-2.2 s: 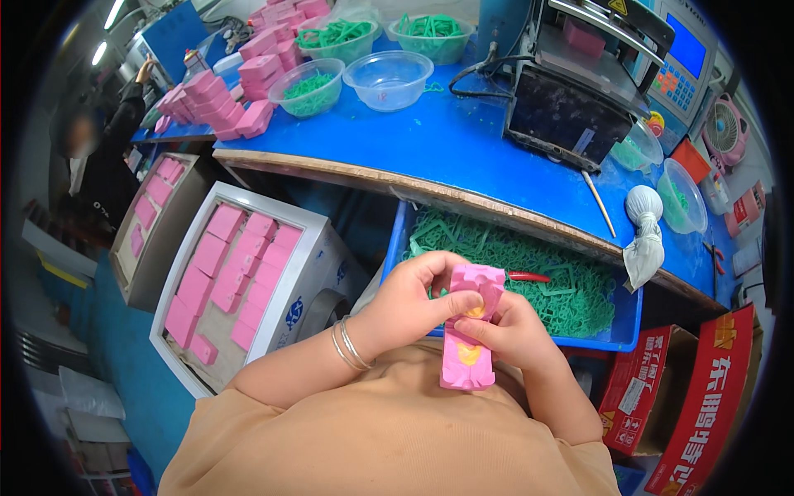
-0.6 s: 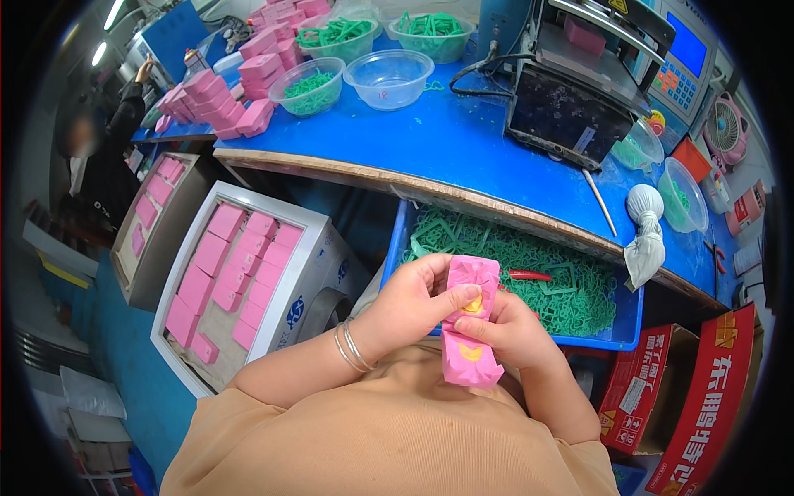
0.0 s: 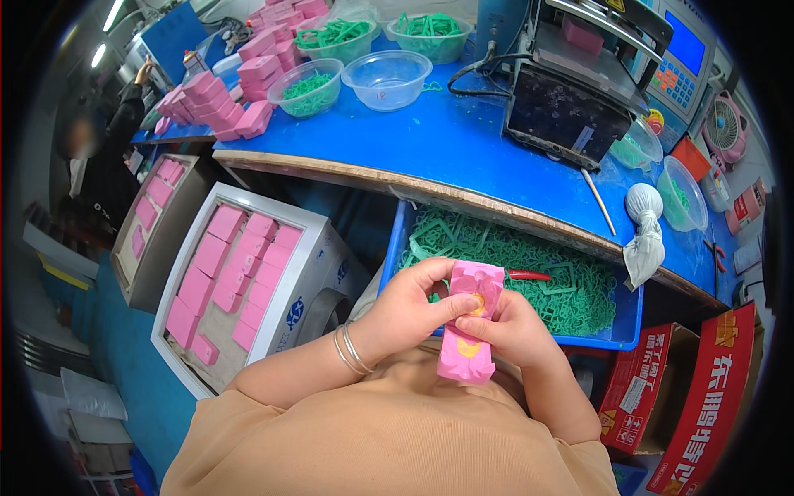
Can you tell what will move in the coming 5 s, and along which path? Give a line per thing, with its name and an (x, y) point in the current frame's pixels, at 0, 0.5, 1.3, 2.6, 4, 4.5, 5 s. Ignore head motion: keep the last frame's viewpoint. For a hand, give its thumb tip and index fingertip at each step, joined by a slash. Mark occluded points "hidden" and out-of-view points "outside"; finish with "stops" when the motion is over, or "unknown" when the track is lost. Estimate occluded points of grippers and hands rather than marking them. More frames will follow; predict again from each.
pink silicone mold: (471, 321) (468, 286) (468, 285) (483, 299) (496, 312) (490, 305) (489, 303)
left hand: (471, 302)/(476, 280) (465, 278)/(476, 259) (471, 299)/(480, 257) (466, 325)/(491, 246) (481, 346)/(499, 264) (483, 342)/(493, 261) (484, 344)/(493, 254)
right hand: (458, 320)/(450, 304) (484, 300)/(478, 290) (486, 297)/(505, 266) (516, 260)/(468, 258) (529, 272)/(475, 285) (508, 270)/(468, 279) (522, 258)/(466, 275)

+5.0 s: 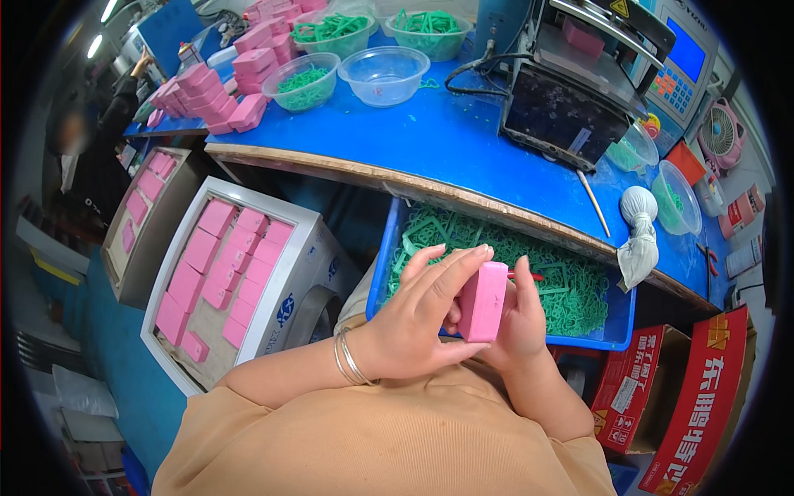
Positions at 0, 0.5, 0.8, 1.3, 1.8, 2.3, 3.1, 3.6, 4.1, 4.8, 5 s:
pink silicone mold: (484, 303) (497, 310) (508, 317) (503, 312) (473, 311) (469, 306) (483, 313) (390, 227) (367, 192) (442, 119) (511, 219)
pink silicone mold: (583, 38) (583, 38) (583, 38) (583, 38) (583, 38) (583, 38) (583, 38) (583, 38) (606, 82) (458, 137) (458, 137)
clear acrylic plate: (578, 68) (578, 68) (578, 68) (578, 68) (578, 68) (578, 68) (578, 68) (578, 68) (587, 134) (467, 268) (485, 259)
left hand: (478, 344)/(490, 253) (469, 341)/(499, 266) (468, 343)/(504, 279) (470, 329)/(509, 301) (478, 354)/(490, 254) (477, 341)/(484, 253) (469, 337)/(492, 262) (370, 205)/(413, 217) (403, 212)/(376, 165) (465, 159)/(434, 93) (495, 263)/(508, 186)
right hand: (518, 258)/(461, 274) (528, 293)/(467, 269) (512, 333)/(479, 278) (459, 333)/(475, 281) (504, 290)/(469, 258) (504, 274)/(457, 258) (482, 301)/(457, 268) (637, 113)/(588, 116) (634, 188)/(594, 165) (516, 321)/(477, 283) (502, 330)/(479, 282)

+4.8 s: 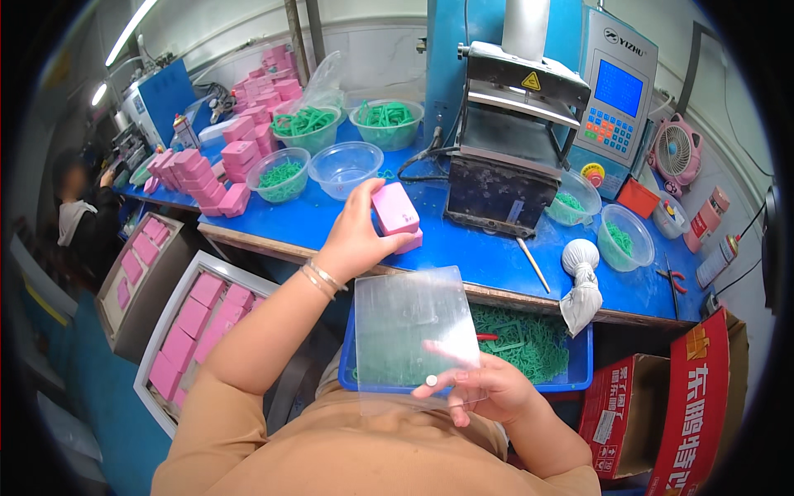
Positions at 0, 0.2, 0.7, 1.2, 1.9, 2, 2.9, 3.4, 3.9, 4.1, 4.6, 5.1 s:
pink silicone mold: (395, 210) (441, 294) (437, 346) (489, 238) (514, 120) (515, 118) hidden hidden hidden hidden hidden hidden
pink silicone mold: (407, 238) (407, 238) (407, 238) (407, 238) (407, 227) (409, 227) (407, 229) (407, 227) (233, 245) (202, 324) (196, 371) (198, 371)
clear acrylic plate: (416, 335) (432, 326) (451, 327) (473, 287) (514, 144) stops
left hand: (413, 243)/(386, 188) (434, 329)/(433, 269) (418, 376)/(431, 375) (399, 264)/(380, 229) (422, 248)/(397, 203) (423, 248)/(399, 203) (421, 244)/(397, 201) (418, 243)/(393, 200) (259, 261)/(225, 226) (223, 329)/(193, 300) (221, 377)/(197, 355) (202, 409)/(189, 384)
right hand: (459, 375)/(428, 347) (450, 383)/(431, 345) (440, 403)/(423, 371) (533, 345)/(491, 308) (566, 172)/(538, 163) (565, 165)/(542, 167) (554, 162)/(529, 175) (544, 147)/(541, 177) (563, 149)/(558, 177) (567, 150)/(564, 174) unknown

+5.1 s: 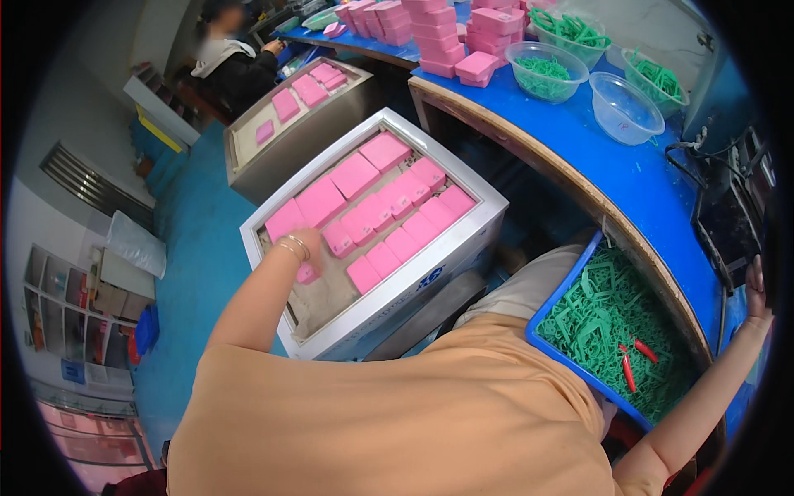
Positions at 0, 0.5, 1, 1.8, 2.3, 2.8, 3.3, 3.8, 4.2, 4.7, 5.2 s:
pink silicone mold: (306, 269) (399, 231) (644, 338) (622, 344) (642, 319) (636, 354) (631, 319) (610, 345) (619, 339) (620, 345) (624, 345)
small pink and yellow mold insert: hidden hidden hidden (636, 348) (709, 306) stops
green wax ring: hidden hidden hidden hidden hidden hidden (613, 292) (592, 338) (611, 325) (614, 336) (618, 349)
left hand: (315, 277)/(311, 245) (400, 240)/(406, 225) (611, 354)/(641, 310) (615, 322)/(618, 316) (613, 318)/(621, 296) (613, 369)/(641, 323) (605, 227)/(642, 292) (597, 271)/(626, 294) (608, 263)/(635, 297) (615, 303)/(620, 304) (613, 371)/(639, 298)

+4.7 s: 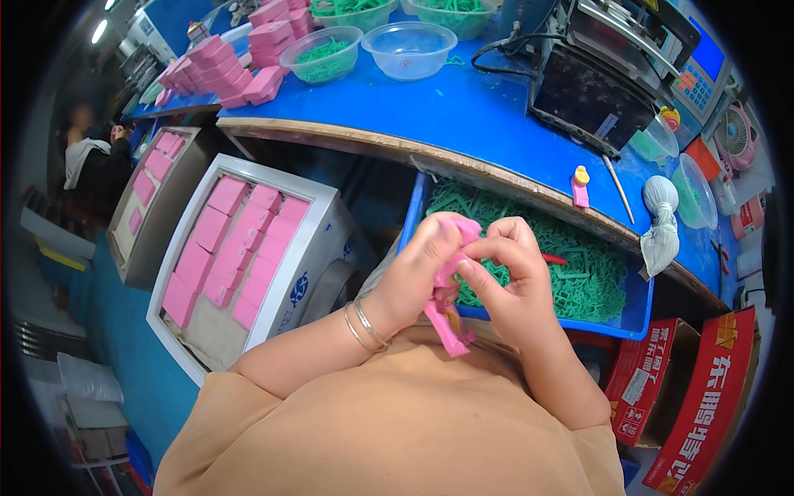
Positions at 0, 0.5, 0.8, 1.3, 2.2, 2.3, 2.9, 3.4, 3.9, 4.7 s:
pink silicone mold: (452, 275) (456, 274) (453, 298) (457, 288) (451, 280) (450, 279) (486, 115) (480, 119) stops
green wax ring: (463, 267) (467, 279) (469, 288) (465, 296) (475, 300) (509, 301) (533, 231) (510, 249) (500, 256) (492, 269)
left hand: (448, 234)/(467, 232) (486, 302)/(481, 217) (439, 228)/(492, 236) (462, 245)/(485, 230) (455, 249)/(476, 218) (460, 251)/(476, 220) (492, 133)/(471, 94) (513, 276)/(518, 261) (497, 267)/(500, 259) (502, 286)/(497, 273)
right hand: (462, 271)/(467, 259) (457, 316)/(467, 299) (483, 304)/(496, 257) (474, 295)/(482, 287) (481, 305)/(488, 292) (494, 302)/(503, 291) (554, 256)/(533, 231) (526, 281)/(523, 267) (509, 277)/(513, 280) (499, 282)/(503, 266)

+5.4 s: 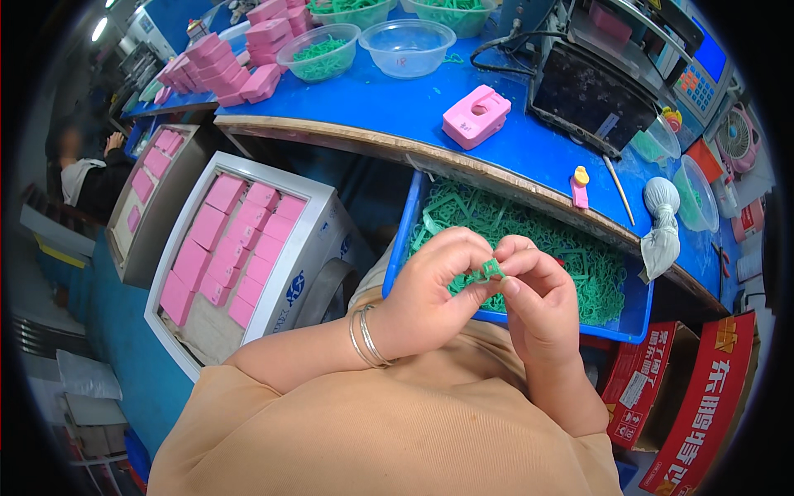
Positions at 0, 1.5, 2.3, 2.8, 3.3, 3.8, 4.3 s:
green wax ring: (491, 269) (488, 265) (481, 265) (480, 256) (490, 266) (397, 140) hidden
left hand: (496, 288)/(494, 274) (496, 284)/(490, 274) (497, 278)/(492, 272) (465, 255)/(476, 238) (495, 283)/(492, 278) (394, 157)/(388, 161) (331, 53)/(319, 39)
right hand: (500, 286)/(502, 274) (506, 281)/(503, 260) (501, 277)/(494, 289) (510, 272)/(501, 289) (519, 271)/(506, 288) (523, 265)/(516, 281) (555, 226)/(563, 226)

